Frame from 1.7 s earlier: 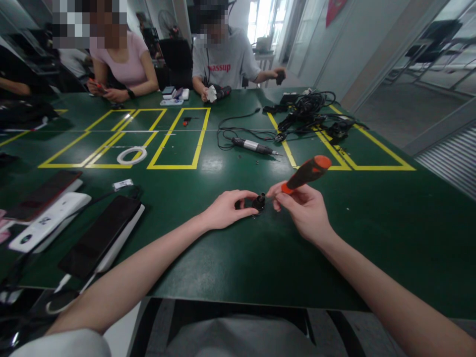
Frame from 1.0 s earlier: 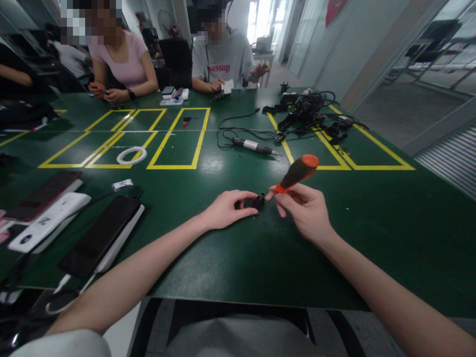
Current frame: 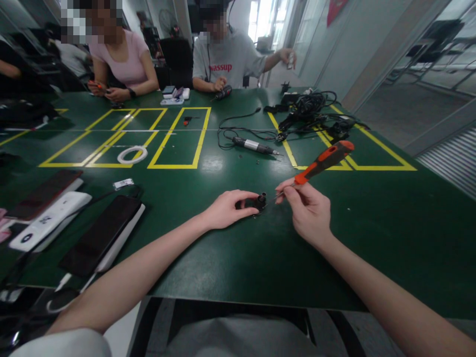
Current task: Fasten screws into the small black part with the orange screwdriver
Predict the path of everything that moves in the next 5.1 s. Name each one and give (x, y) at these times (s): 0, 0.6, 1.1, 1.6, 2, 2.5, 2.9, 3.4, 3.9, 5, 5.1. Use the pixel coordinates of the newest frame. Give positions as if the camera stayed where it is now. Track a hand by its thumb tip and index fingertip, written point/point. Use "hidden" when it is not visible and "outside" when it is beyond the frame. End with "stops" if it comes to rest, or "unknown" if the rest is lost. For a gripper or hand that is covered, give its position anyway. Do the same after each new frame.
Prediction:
orange and black screwdriver: (314, 169) (298, 173) (295, 177) (297, 180) (295, 170) (295, 179) (292, 173) (299, 179) (296, 183) (292, 177) (289, 172)
right hand: (283, 186)/(276, 193) (272, 194)/(272, 192) (271, 197)/(275, 195) (274, 195)/(275, 195) (276, 194)/(274, 192) (276, 195)/(275, 194) (277, 195)/(275, 192) (273, 196)/(274, 196) (272, 198)/(273, 198) (268, 197)/(272, 198) (273, 194)/(269, 193)

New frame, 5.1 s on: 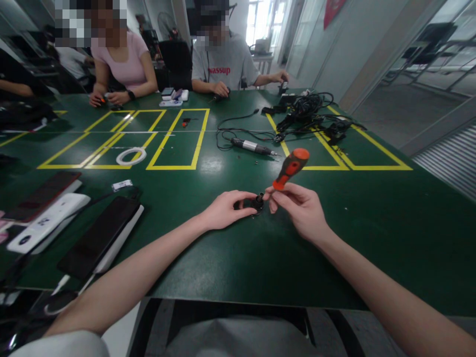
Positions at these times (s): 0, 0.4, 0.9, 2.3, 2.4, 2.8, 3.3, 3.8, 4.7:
orange and black screwdriver: (286, 173) (300, 184) (293, 184) (293, 169) (297, 176) (291, 179) (294, 184) (294, 177) (288, 172)
right hand: (270, 194)/(267, 193) (268, 198)/(274, 204) (270, 196)/(270, 196) (277, 191)/(270, 187) (275, 192)/(274, 193) (272, 196)/(267, 192) (269, 198)/(267, 197) (270, 196)/(270, 197) (270, 194)/(271, 191)

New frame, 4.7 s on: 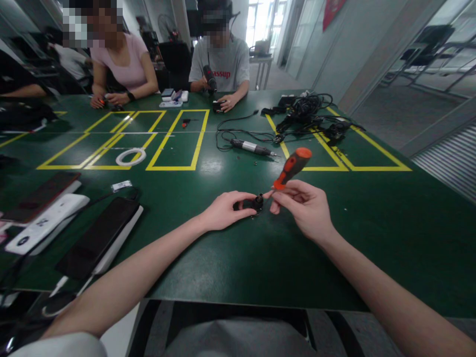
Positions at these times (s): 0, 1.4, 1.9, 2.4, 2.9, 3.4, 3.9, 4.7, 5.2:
orange and black screwdriver: (287, 173) (289, 179) (296, 173) (300, 175) (299, 178) (299, 178) (290, 172) stops
left hand: (256, 213)/(258, 200) (256, 213)/(258, 200) (257, 213)/(258, 200) (258, 214)/(259, 199) (257, 215)/(259, 199) (259, 209)/(260, 199) (258, 196)/(256, 205) (259, 200)/(261, 204) (260, 200)/(264, 204)
right hand: (269, 195)/(271, 191) (266, 198)/(269, 202) (270, 192)/(274, 191) (272, 194)/(269, 189) (267, 196)/(277, 193) (269, 191)/(276, 193) (272, 190)/(271, 191) stops

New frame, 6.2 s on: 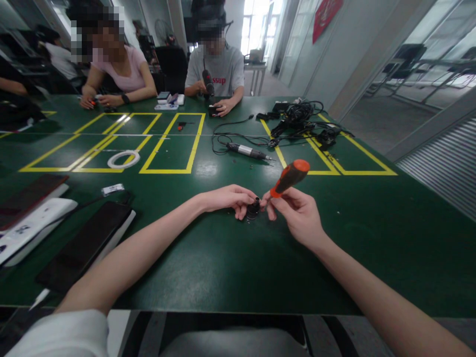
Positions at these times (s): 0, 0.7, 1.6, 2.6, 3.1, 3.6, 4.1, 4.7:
orange and black screwdriver: (284, 181) (291, 183) (290, 179) (284, 178) (285, 181) (285, 178) (291, 190) (292, 187)

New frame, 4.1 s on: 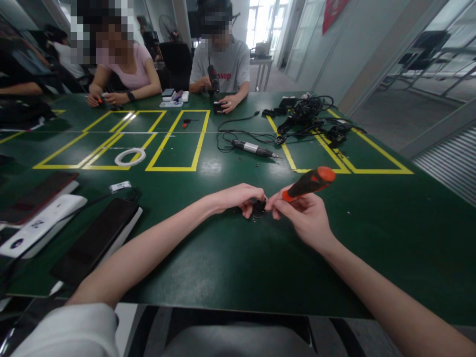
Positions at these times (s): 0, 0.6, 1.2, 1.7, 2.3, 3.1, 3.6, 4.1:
orange and black screwdriver: (299, 188) (300, 185) (297, 181) (298, 183) (296, 178) (303, 187) (296, 191) (299, 182)
left hand: (262, 200)/(263, 208) (263, 200)/(265, 209) (263, 200)/(267, 209) (263, 201)/(267, 209) (265, 200)/(267, 210) (264, 198)/(266, 210) (263, 197)/(260, 208) (255, 213)/(267, 210)
right hand: (273, 200)/(273, 202) (271, 199)/(276, 203) (272, 197)/(276, 201) (274, 198)/(277, 201) (280, 194)/(274, 198) (272, 198)/(278, 203) (270, 203)/(273, 198) (272, 197)/(276, 199)

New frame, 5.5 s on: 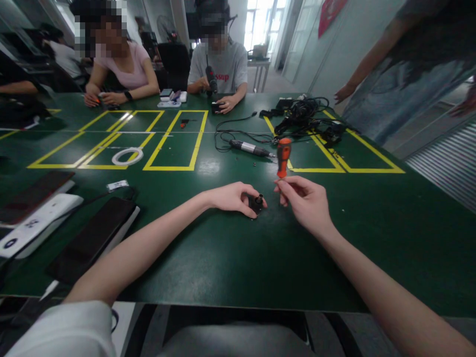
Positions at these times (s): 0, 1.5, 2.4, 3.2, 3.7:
orange and black screwdriver: (283, 167) (253, 190) (254, 188) (246, 182) (245, 183)
metal disc with dark shaft: hidden (281, 193) (272, 188) (358, 196) (440, 204)
left hand: (257, 221)/(266, 209) (256, 216)/(266, 190) (248, 191)/(257, 188) (244, 193)/(247, 185) (244, 193)/(247, 184)
right hand: (274, 181)/(272, 186) (266, 193)/(267, 195) (265, 196)/(266, 188) unknown

